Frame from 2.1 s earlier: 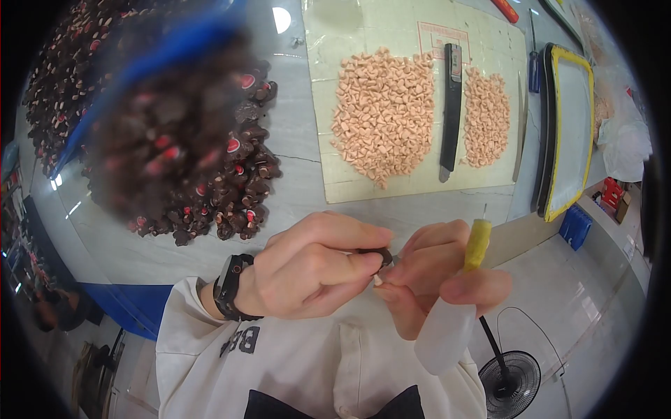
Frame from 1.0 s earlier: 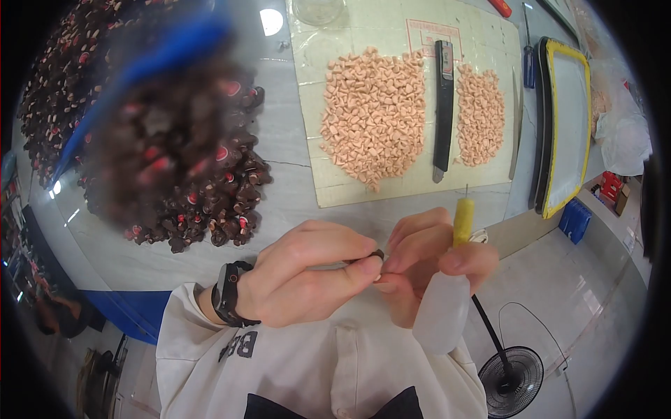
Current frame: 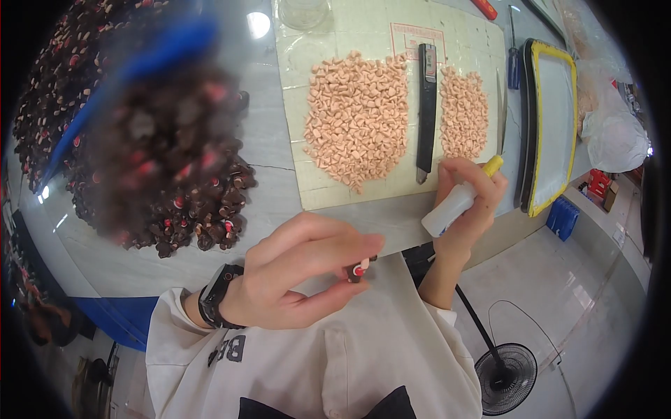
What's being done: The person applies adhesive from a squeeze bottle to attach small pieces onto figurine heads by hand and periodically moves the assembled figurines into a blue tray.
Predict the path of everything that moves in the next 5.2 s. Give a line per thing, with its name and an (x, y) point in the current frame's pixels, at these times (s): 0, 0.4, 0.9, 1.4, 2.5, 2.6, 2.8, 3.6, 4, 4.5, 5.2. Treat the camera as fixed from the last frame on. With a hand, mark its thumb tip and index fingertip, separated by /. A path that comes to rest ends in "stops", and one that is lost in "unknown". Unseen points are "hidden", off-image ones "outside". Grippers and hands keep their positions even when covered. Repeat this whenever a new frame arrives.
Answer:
glue squeeze bottle with yellow nozzle: (457, 202) (430, 293) (434, 304) (410, 313) (399, 314) (397, 316) (397, 315) (457, 339) (454, 332) (468, 347) (475, 345)
brown figurine with red emblem: (358, 269) (364, 271) (354, 263) (349, 257) (355, 253) (356, 251) (354, 250) (198, 318) hidden hidden hidden
brown figurine with red emblem: hidden hidden hidden hidden hidden hidden hidden hidden hidden (92, 232) (339, 319)
small peach plastic piece: (365, 264) (375, 266) (360, 255) (356, 250) (359, 256) hidden hidden hidden hidden hidden hidden
small peach plastic piece: hidden (383, 236) (383, 243) (368, 241) (365, 237) (365, 238) (361, 235) hidden hidden hidden hidden
left hand: (359, 283)/(370, 245) (354, 288)/(386, 231) (346, 284)/(352, 241) (351, 271)/(351, 237) (346, 264)/(349, 244) (347, 262)/(353, 246) (347, 260)/(352, 244) (211, 314)/(185, 292) (64, 235)/(48, 224) (101, 236)/(83, 229) (336, 346)/(359, 290)
right hand: (447, 172)/(463, 164) (381, 267)/(402, 260) (381, 237)/(429, 267) (374, 246)/(404, 274) (371, 253)/(397, 274) (369, 255)/(393, 278) (363, 260)/(388, 278) (405, 309)/(473, 302) (427, 328)/(472, 288) (438, 364)/(489, 299) (466, 378)/(490, 291)

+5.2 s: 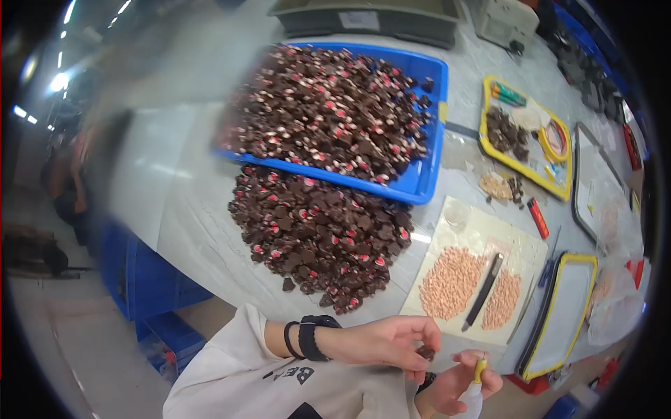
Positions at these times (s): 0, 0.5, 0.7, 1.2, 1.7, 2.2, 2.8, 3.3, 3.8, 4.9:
glue squeeze bottle with yellow nozzle: (473, 396) (471, 382) (472, 375) (469, 375) (465, 384) (438, 346) (469, 372) (454, 376) (457, 378) (476, 372)
brown figurine with red emblem: (425, 353) (431, 334) (430, 335) (429, 337) (426, 328) (424, 316) (422, 362) (423, 362) (426, 345) (423, 347)
left hand: (419, 364)/(437, 344) (415, 344)/(438, 318) (414, 348)/(437, 323) (413, 351)/(434, 324) (409, 342)/(428, 311) (410, 329)/(426, 297) (407, 374)/(446, 340) (402, 376)/(447, 337) (415, 360)/(431, 336) (415, 354)/(435, 336)
right hand: (463, 415)/(487, 369) (467, 418)/(464, 361) (472, 406)/(461, 356) (470, 401)/(454, 354) (450, 410)/(461, 365) (430, 328)/(448, 325) (438, 348)/(476, 353) (434, 346)/(460, 353) (439, 345)/(463, 360) (473, 340)/(488, 352)

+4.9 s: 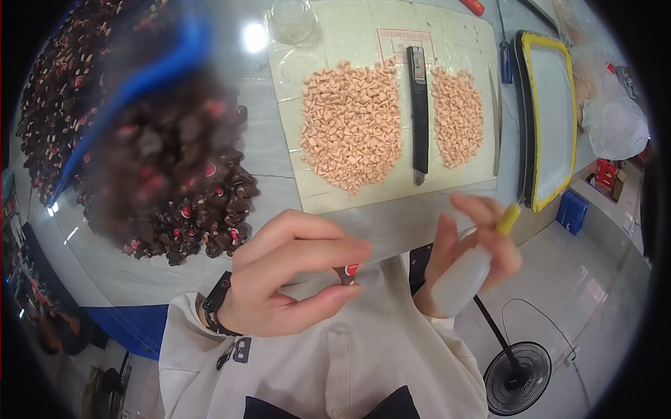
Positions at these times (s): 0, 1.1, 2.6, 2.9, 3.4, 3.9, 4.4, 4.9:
glue squeeze bottle with yellow nozzle: (469, 270) (457, 288) (419, 331) (430, 330) (421, 327) (408, 338) (387, 338) (398, 326)
brown figurine with red emblem: (347, 272) (365, 281) (348, 270) (348, 269) (345, 265) (181, 269) hidden hidden
small peach plastic piece: hidden (383, 255) (359, 256) (355, 258) hidden hidden hidden hidden
left hand: (344, 283)/(355, 249) (357, 299)/(390, 239) (343, 313)/(353, 245) (340, 300)/(356, 237) (344, 293)/(355, 240) (197, 291)/(169, 251) (55, 240)/(48, 228) (85, 218)/(79, 207)
right hand: (439, 210)/(475, 231) (383, 259)/(450, 251) (370, 272)/(408, 296) (375, 261)/(430, 297) (371, 273)/(399, 296) (351, 298)/(388, 310) (343, 293)/(370, 300) (357, 282)/(381, 289)

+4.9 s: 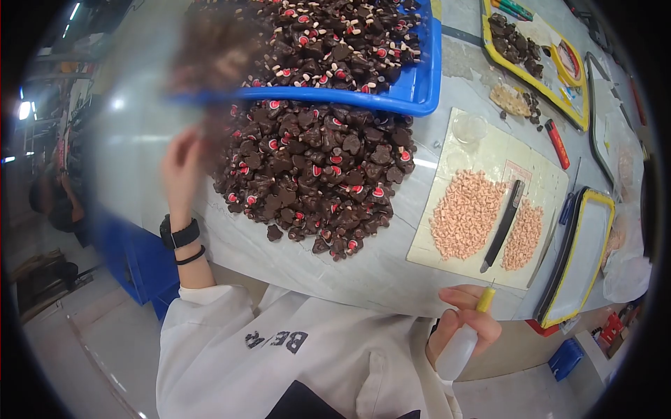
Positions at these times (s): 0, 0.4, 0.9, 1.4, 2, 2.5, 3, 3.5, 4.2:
glue squeeze bottle with yellow nozzle: (462, 343) (467, 342) (474, 349) (495, 362) (486, 353) (483, 352) (474, 306) (458, 295) (463, 333)
brown figurine with red emblem: hidden hidden (173, 150) (447, 300) (444, 300) (440, 299) (435, 265) (438, 271) (436, 318)
left hand: (196, 142)/(195, 128) (202, 162)/(199, 146) (166, 153)/(155, 132) (431, 319)/(457, 280) unknown
right hand: (445, 310)/(467, 313) (451, 309)/(473, 313) (431, 347)/(482, 322) (482, 405)/(497, 338) (484, 377)/(472, 330) (480, 380)/(471, 328) (463, 275)/(483, 280) (449, 271)/(465, 269) (441, 305)/(469, 310)

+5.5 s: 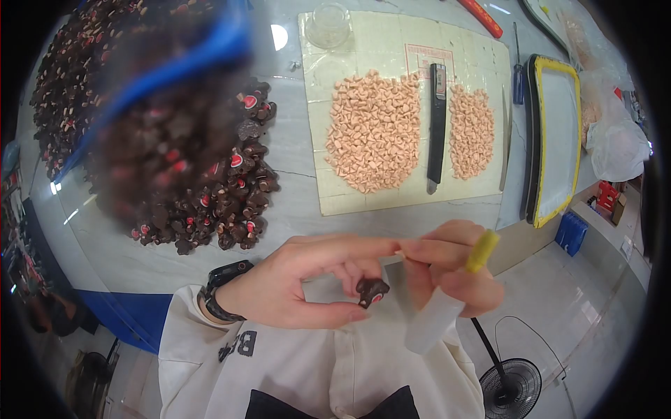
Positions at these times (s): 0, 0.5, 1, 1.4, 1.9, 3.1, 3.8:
glue squeeze bottle with yellow nozzle: (442, 308) (424, 309) (478, 229) (469, 219) (469, 216) (427, 311) (408, 396)
brown figurine with red emblem: (371, 291) (366, 256) (362, 254) (367, 257) (364, 257) (377, 296) (363, 376)
small peach plastic piece: (401, 252) (380, 243) hidden hidden hidden hidden hidden
left hand: (359, 316)/(389, 246) (355, 275)/(362, 240) (359, 276)/(371, 233) (363, 277)/(374, 234) (362, 278)/(371, 240) (370, 315)/(390, 293) (356, 381)/(384, 367)
right hand: (390, 268)/(412, 268) (375, 265)/(401, 277) (464, 189)/(495, 198) (459, 185)/(481, 187) (457, 184)/(478, 184) (397, 297)/(431, 284) (386, 388)/(410, 399)

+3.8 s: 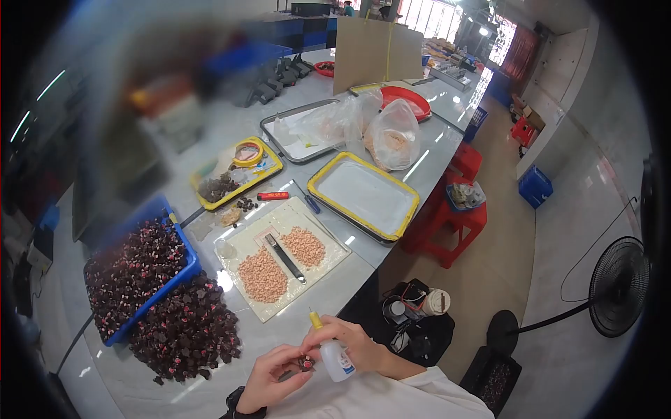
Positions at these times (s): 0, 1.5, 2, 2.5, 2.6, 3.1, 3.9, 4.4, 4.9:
glue squeeze bottle with yellow nozzle: (332, 353) (320, 334) (367, 328) (377, 320) (376, 320) (368, 358) (283, 361) (287, 340) (263, 380)
brown figurine with red emblem: (304, 363) hidden hidden hidden hidden (349, 343) outside outside outside
left hand: (308, 374)/(308, 349) (300, 347)/(298, 331) (332, 337)/(329, 329) (341, 326)/(339, 317) (342, 324)/(340, 315) (342, 340)/(344, 334) outside outside outside
right hand: (311, 354)/(312, 339) (312, 332)/(313, 316) (358, 321)/(365, 314) (367, 313)/(374, 305) (365, 313)/(371, 305) (352, 349)/(362, 341) (250, 354)/(258, 352) (256, 329)/(262, 326) (242, 384)/(241, 373)

